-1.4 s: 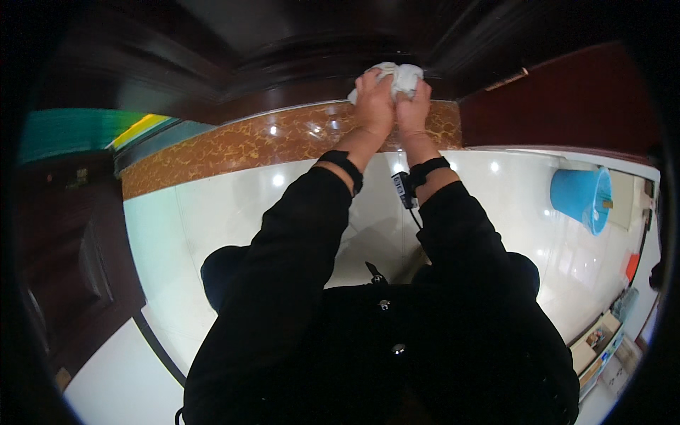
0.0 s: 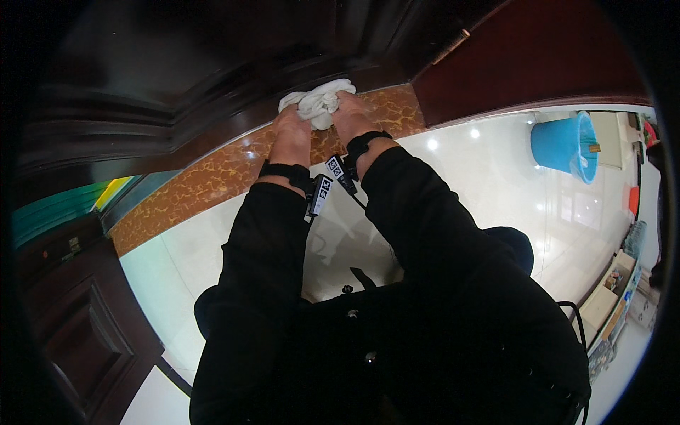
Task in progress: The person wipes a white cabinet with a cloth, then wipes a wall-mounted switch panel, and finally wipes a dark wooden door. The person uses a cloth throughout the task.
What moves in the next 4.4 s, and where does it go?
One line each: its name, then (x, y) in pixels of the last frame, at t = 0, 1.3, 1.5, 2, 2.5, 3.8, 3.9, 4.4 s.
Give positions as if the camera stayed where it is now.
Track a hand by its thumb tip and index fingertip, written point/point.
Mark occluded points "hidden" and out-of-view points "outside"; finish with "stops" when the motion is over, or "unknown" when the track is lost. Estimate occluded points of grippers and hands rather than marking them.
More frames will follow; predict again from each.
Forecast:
white cloth: (318, 102) (340, 104) (336, 103) (312, 103) (279, 108) (213, 124) (213, 124) (207, 131)
left hand: (295, 99)/(296, 98) (313, 102)/(316, 101) (319, 104)/(315, 102) (297, 115)/(281, 108) (248, 105)/(249, 106) (208, 142)/(202, 135) (206, 141)/(201, 137) (198, 144)/(192, 140)
right hand: (332, 113)/(336, 98) (359, 102)/(367, 94) (354, 91)/(360, 88) (331, 97)/(335, 88) (296, 87)/(301, 91) (227, 134)/(198, 131) (225, 133)/(197, 131) (219, 141)/(192, 134)

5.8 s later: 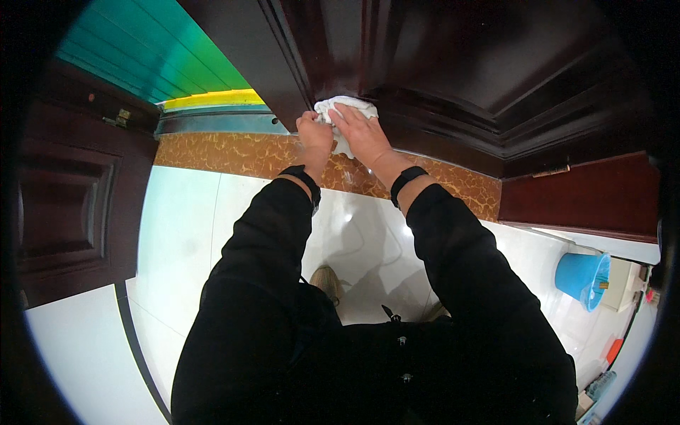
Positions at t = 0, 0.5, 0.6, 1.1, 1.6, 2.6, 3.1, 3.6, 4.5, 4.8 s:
white cloth: (343, 114) (332, 111) (328, 104) (326, 97) (319, 34) (336, 88) (340, 12) outside (503, 8) (515, 20)
left hand: (324, 123)/(317, 114) (317, 113)/(312, 106) (311, 108)/(304, 99) (309, 104)/(302, 98) (314, 74)/(285, 34) (322, 109)/(316, 87) (320, 48)/(303, 11) (412, 23)/outside outside (431, 4)/outside
right hand: (350, 132)/(333, 112) (348, 121)/(338, 108) (339, 119)/(327, 102) (327, 108)/(310, 94) (318, 64)/(294, 36) (331, 106)/(322, 93) (327, 45)/(311, 19) (445, 27)/outside (531, 48)/(541, 20) (583, 77)/(593, 45)

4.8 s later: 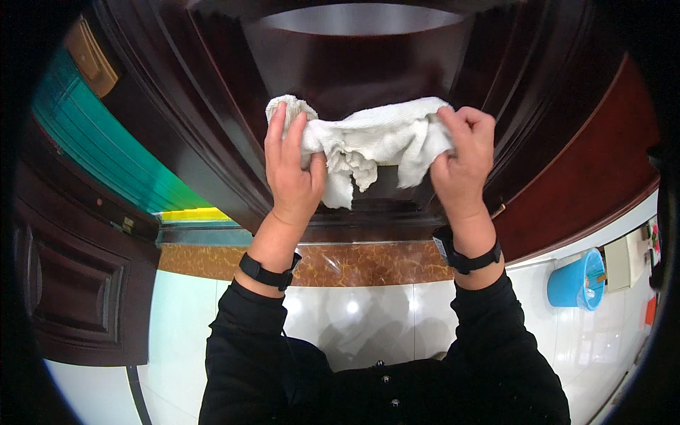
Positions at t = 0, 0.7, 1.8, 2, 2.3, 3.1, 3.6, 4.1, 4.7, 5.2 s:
white cloth: (362, 138) (332, 126) (365, 40) (395, 43) (426, 46) (428, 103) (399, 116) (331, 69) (256, 81) (229, 80)
left hand: (312, 149)/(302, 113) (320, 151)/(297, 112) (352, 63)/(336, 12) (384, 66)/(378, 17) (423, 69)/(427, 26) (434, 125)/(446, 95) (394, 129)/(406, 102) (323, 88)/(313, 45) (250, 93)/(231, 66) (224, 90)/(208, 65)
right hand: (442, 142)/(436, 110) (345, 157)/(321, 139) (359, 76)/(348, 48) (387, 77)/(385, 48) (421, 75)/(428, 54) (432, 129)/(437, 111) (403, 139)/(401, 122) (344, 100)/(323, 76) (274, 104)/(244, 93) (242, 104)/(217, 95)

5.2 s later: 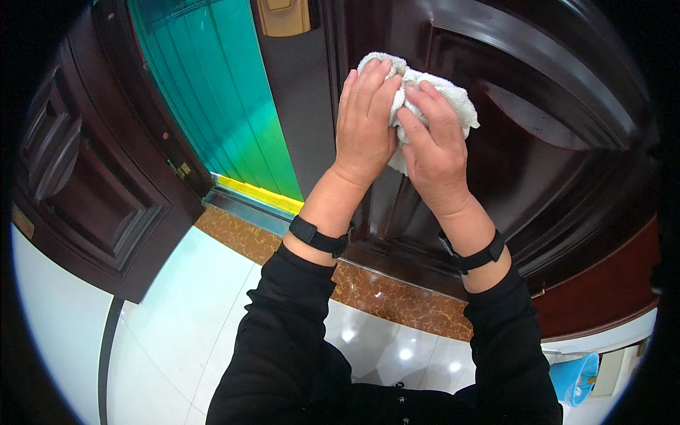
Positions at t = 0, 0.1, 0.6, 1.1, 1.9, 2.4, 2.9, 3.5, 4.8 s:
white cloth: (412, 102) (408, 108) (343, 120) (321, 112) (323, 177) (325, 202) (329, 221) (334, 240) (364, 245)
left hand: (395, 106)/(401, 78) (391, 111)/(398, 86) (333, 127)/(331, 102) (305, 100)/(298, 72) (310, 171)/(301, 152) (316, 212)/(315, 194) (322, 234)/(321, 215) (324, 251)/(326, 237) (350, 248)/(352, 238)
right hand: (413, 130)/(402, 111) (401, 134)/(398, 117) (346, 146)/(335, 130) (324, 116)/(303, 103) (317, 189)/(310, 177) (328, 218)/(318, 211) (334, 237)/(325, 230) (339, 253)/(330, 245) (362, 252)/(359, 247)

